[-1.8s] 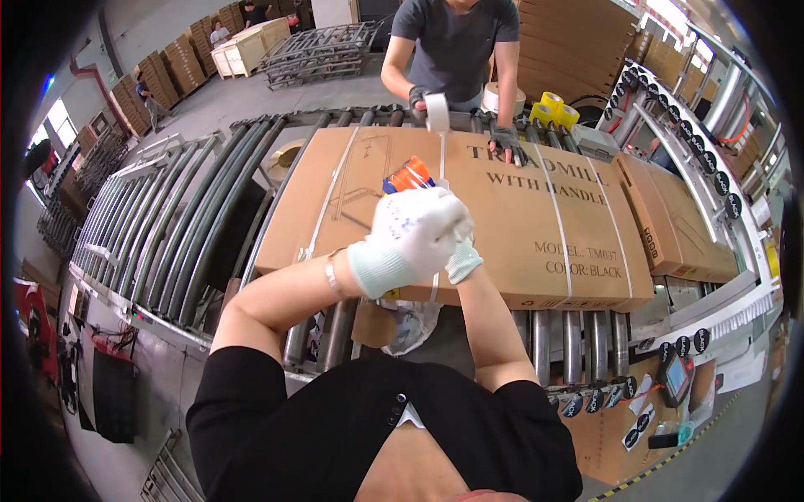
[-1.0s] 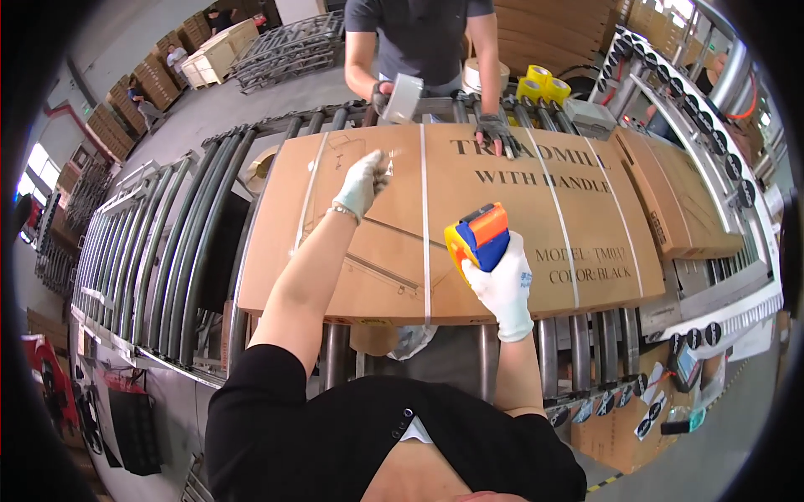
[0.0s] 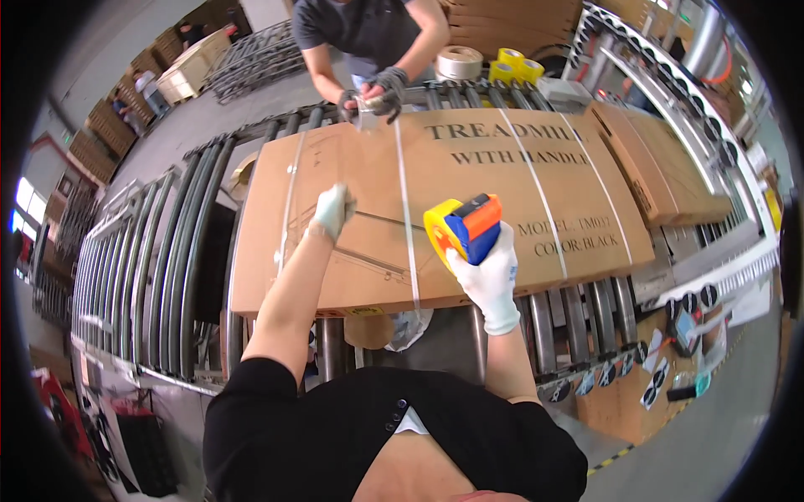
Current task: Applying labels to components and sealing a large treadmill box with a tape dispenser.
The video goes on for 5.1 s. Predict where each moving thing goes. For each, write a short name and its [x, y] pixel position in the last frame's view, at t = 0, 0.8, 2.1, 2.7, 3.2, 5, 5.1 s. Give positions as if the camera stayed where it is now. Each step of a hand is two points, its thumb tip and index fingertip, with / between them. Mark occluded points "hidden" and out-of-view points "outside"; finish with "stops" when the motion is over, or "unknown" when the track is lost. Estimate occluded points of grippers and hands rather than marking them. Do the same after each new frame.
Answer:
blue and orange tape dispenser: [464, 230] [437, 256] [414, 214] [412, 326] hidden [410, 102] [410, 102]
left hand: [351, 182]/[359, 189] [424, 195]/[416, 204] [366, 186]/[357, 175] [380, 236]/[367, 218] [379, 240]/[369, 218] [368, 239]/[354, 218] [371, 238]/[358, 217]
right hand: [455, 247]/[484, 224] [418, 271]/[446, 221] [407, 209]/[405, 210] [422, 364]/[426, 340] [348, 292]/[351, 277] [429, 298]/[430, 287] [431, 309]/[421, 312]

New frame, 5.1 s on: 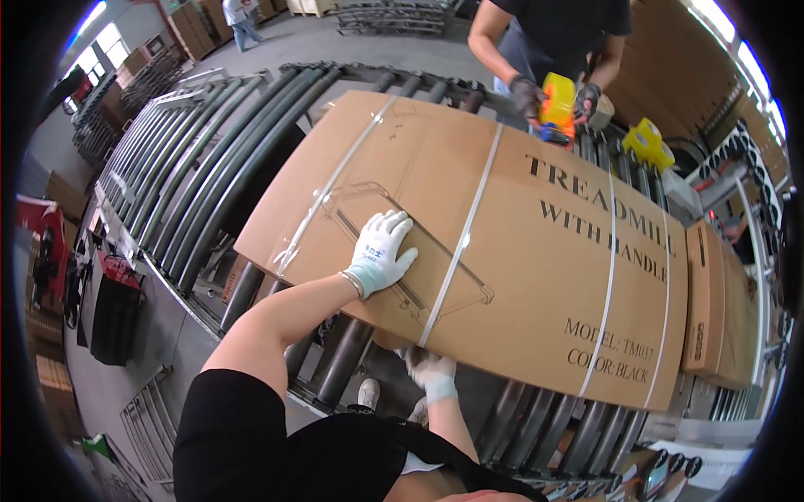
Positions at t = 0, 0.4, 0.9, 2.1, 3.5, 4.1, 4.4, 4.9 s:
blue and orange tape dispenser: [557, 109] [557, 109] [557, 109] [557, 109] [532, 391] [571, 446] [559, 329] [557, 327]
large cardboard treadmill box: [487, 241] [498, 250] [512, 261] [536, 273] [450, 233] stops
left hand: [410, 250]/[406, 221] [403, 247]/[400, 219] [482, 309]/[474, 279] [562, 382]/[560, 341] [555, 382]/[569, 350] [560, 360]/[560, 354] [531, 304]/[533, 311] [621, 290]/[618, 297]
right hand: [439, 342]/[428, 339] [624, 381]/[608, 377] [625, 366]/[604, 374] [617, 363]/[604, 390] [514, 370]/[510, 363] [588, 463]/[577, 455] [592, 372]/[585, 355] [590, 386]/[630, 348]

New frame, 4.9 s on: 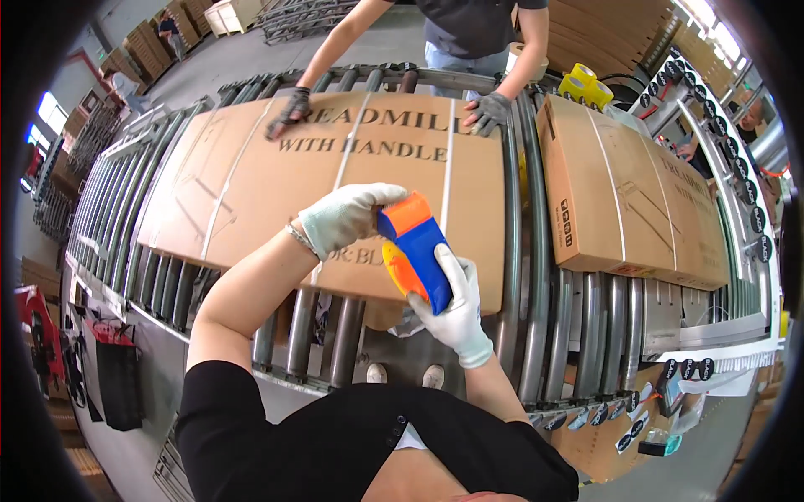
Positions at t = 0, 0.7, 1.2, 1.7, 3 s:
blue and orange tape dispenser: [413, 251] [416, 182] [427, 209] [405, 354] hidden
left hand: [400, 187]/[412, 197] [430, 92]/[423, 94] [404, 153]/[390, 131] [414, 264]/[423, 236] [427, 274]/[438, 255]
right hand: [418, 295]/[442, 245] [423, 141]/[439, 131] [417, 198]/[426, 191] [403, 389]/[430, 360] [414, 307]/[421, 293]

